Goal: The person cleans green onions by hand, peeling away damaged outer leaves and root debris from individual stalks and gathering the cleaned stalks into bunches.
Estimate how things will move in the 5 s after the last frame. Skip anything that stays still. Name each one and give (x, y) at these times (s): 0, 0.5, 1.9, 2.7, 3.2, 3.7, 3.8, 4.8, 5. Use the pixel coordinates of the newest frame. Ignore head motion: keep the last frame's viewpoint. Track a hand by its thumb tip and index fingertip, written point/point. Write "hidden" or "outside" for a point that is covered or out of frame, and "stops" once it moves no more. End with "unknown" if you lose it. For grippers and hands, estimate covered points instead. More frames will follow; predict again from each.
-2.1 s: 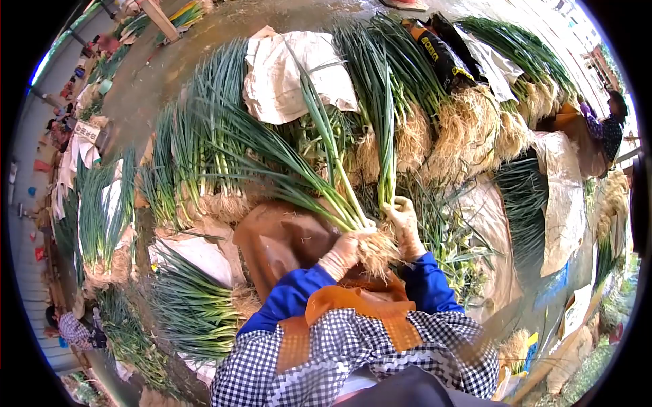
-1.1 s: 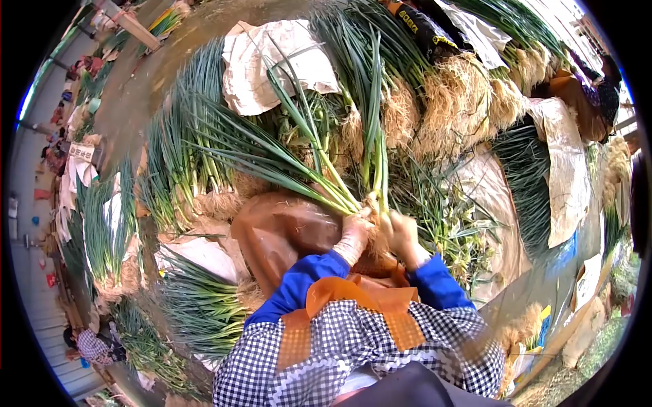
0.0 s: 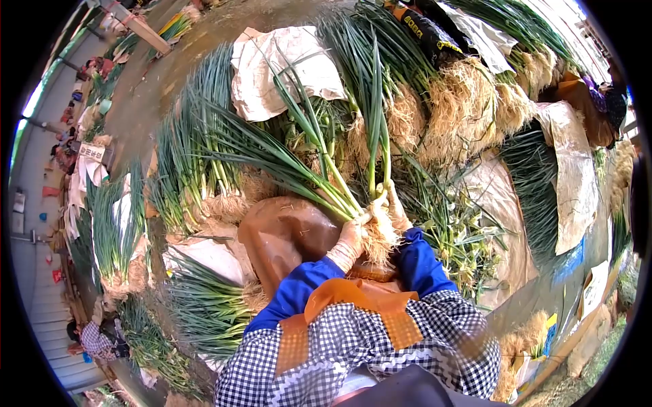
bunch of green onions: (328, 173) (331, 173) (320, 175) (313, 173) (309, 173) (310, 168) (289, 166) (310, 171) (318, 170)
left hand: (368, 210)/(373, 207) (380, 219)/(374, 211) (364, 222)/(364, 215) (359, 211)/(369, 208) (373, 222)/(374, 219) (350, 229)/(359, 208) (328, 228)/(331, 201) (370, 222)/(370, 213) (368, 218)/(368, 209)
right hand: (391, 183)/(378, 190) (383, 224)/(385, 225) (363, 214)/(371, 214) (393, 188)/(384, 191) (327, 168)/(328, 158) (482, 177)/(485, 173) (455, 175)/(460, 172) (379, 169)/(379, 175) (389, 189)/(394, 200)

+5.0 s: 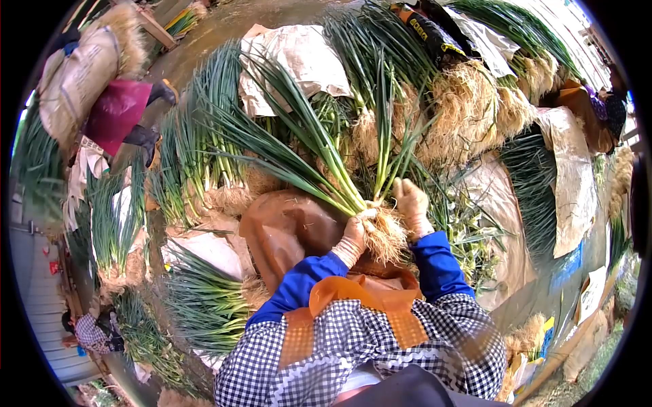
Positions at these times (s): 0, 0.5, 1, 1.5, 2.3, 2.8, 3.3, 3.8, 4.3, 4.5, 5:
right hand: (393, 184)/(398, 195) (384, 170)/(387, 160) (405, 193)/(400, 191) (398, 206)/(404, 211) (378, 176)/(394, 177) (382, 172)/(391, 181) (389, 174)/(385, 174) (383, 180)/(392, 187) (375, 210)/(384, 213) (442, 220)/(449, 223) (378, 169)/(371, 177)

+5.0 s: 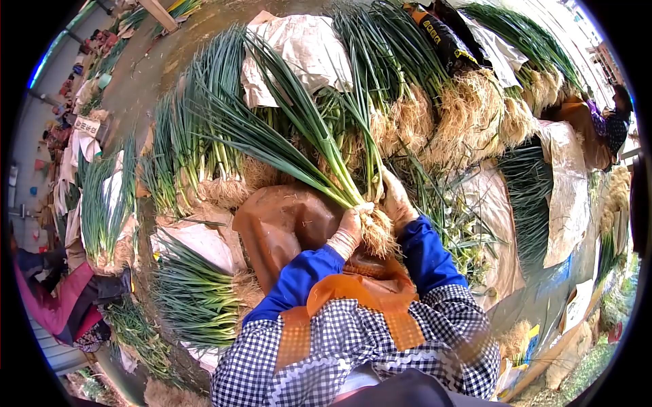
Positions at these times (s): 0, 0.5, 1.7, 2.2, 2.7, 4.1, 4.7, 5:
bunch of green onions: (322, 158) (324, 159) (284, 145) (324, 161) (320, 159) (328, 163) stops
left hand: (368, 204)/(370, 201) (370, 206)/(375, 196) (324, 206)/(333, 184) (374, 211)/(376, 207) (367, 205)/(369, 199) (356, 213)/(361, 205) stops
right hand: (383, 171)/(375, 179) (401, 198)/(394, 202) (366, 106)/(381, 111) (376, 194)/(388, 198) (378, 169)/(377, 149) (431, 243)/(433, 241) (395, 226)/(393, 227) (403, 215)/(407, 212)

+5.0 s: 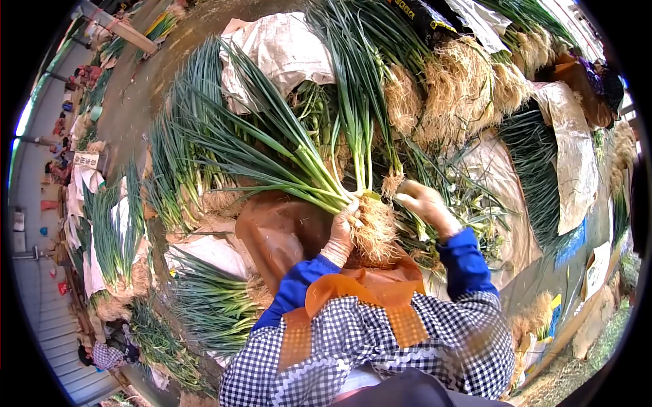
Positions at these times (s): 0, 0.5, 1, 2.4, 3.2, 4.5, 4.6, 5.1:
green onion stalk: (386, 132) (386, 132) (386, 132) (386, 132) (386, 132) (382, 125) (381, 128) (393, 146)
left hand: (354, 202)/(359, 194) (352, 201)/(357, 196) (350, 197)/(359, 189) (351, 203)/(351, 195) (339, 198)/(351, 192) (335, 208)/(351, 193) (341, 206)/(357, 192) (343, 197)/(362, 190)
right hand: (400, 201)/(405, 197) (364, 200)/(368, 184) (392, 189)/(387, 192) (357, 183)/(358, 184) (380, 184)/(379, 197) (384, 150)/(381, 150) (382, 148)/(374, 154) (426, 197)/(424, 196)

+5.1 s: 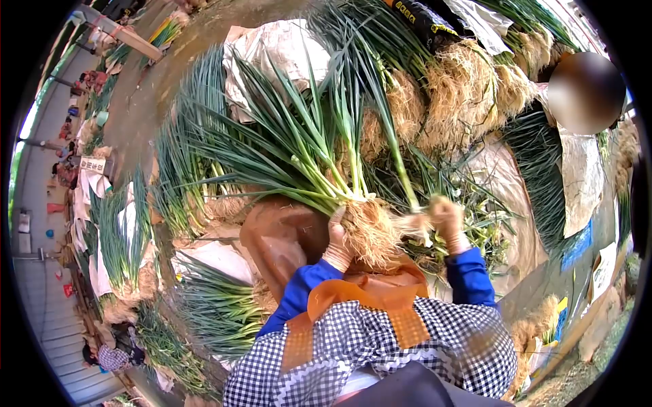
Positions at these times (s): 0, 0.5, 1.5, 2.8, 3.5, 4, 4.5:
bunch of green onions: (316, 163) (323, 161) (316, 159) (316, 162) (317, 157) (305, 163) (271, 204)
green onion stalk: (394, 153) (377, 148) hidden hidden hidden hidden hidden
left hand: (346, 204)/(365, 197) (339, 209)/(358, 198) (333, 206)/(352, 197) (327, 208)/(348, 197) (346, 205)/(355, 198) (339, 210)/(347, 202) (307, 260)/(304, 235)
right hand: (429, 203)/(427, 202) (381, 208)/(377, 203) (366, 191)/(364, 195) (403, 221)/(412, 225) (375, 190)/(367, 188) (354, 194)/(350, 186) (301, 211)/(293, 208)

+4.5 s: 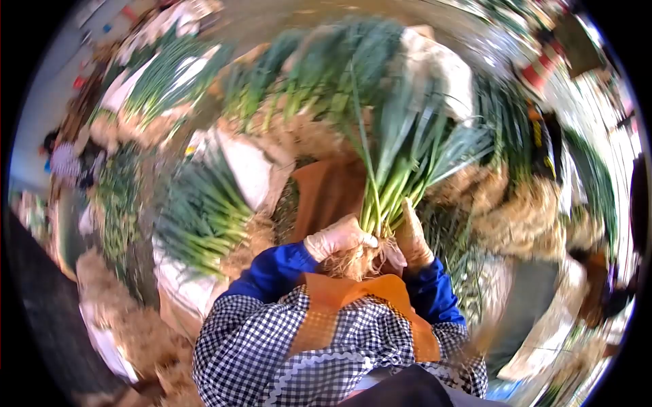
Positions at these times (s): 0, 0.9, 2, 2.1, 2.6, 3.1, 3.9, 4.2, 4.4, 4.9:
bunch of green onions: (392, 178) (202, 235) (226, 224) stops
green onion stalk: hidden hidden (468, 190) (464, 198) (462, 194) (460, 200) (472, 153) (478, 192) (465, 192) (464, 207)
green onion stalk: hidden hidden hidden hidden hidden hidden hidden (506, 138) (499, 172) (491, 210)
left hand: (374, 244)/(386, 222) (224, 248)/(228, 247) (446, 223)/(449, 216) (449, 241)/(454, 241) (436, 225)/(441, 235) (437, 232)/(439, 235) (437, 200)/(443, 195) (458, 235)/(459, 239) (450, 225)/(454, 226) (451, 255)/(451, 247)
right hand: (401, 203)/(392, 193) (360, 144)/(353, 136) (461, 221)/(455, 219) (459, 230)/(452, 226) (457, 260)/(457, 270) (463, 216)/(457, 222) (475, 236)/(477, 238) (498, 158)/(502, 163) (488, 203)/(484, 205) (461, 267)/(461, 275)

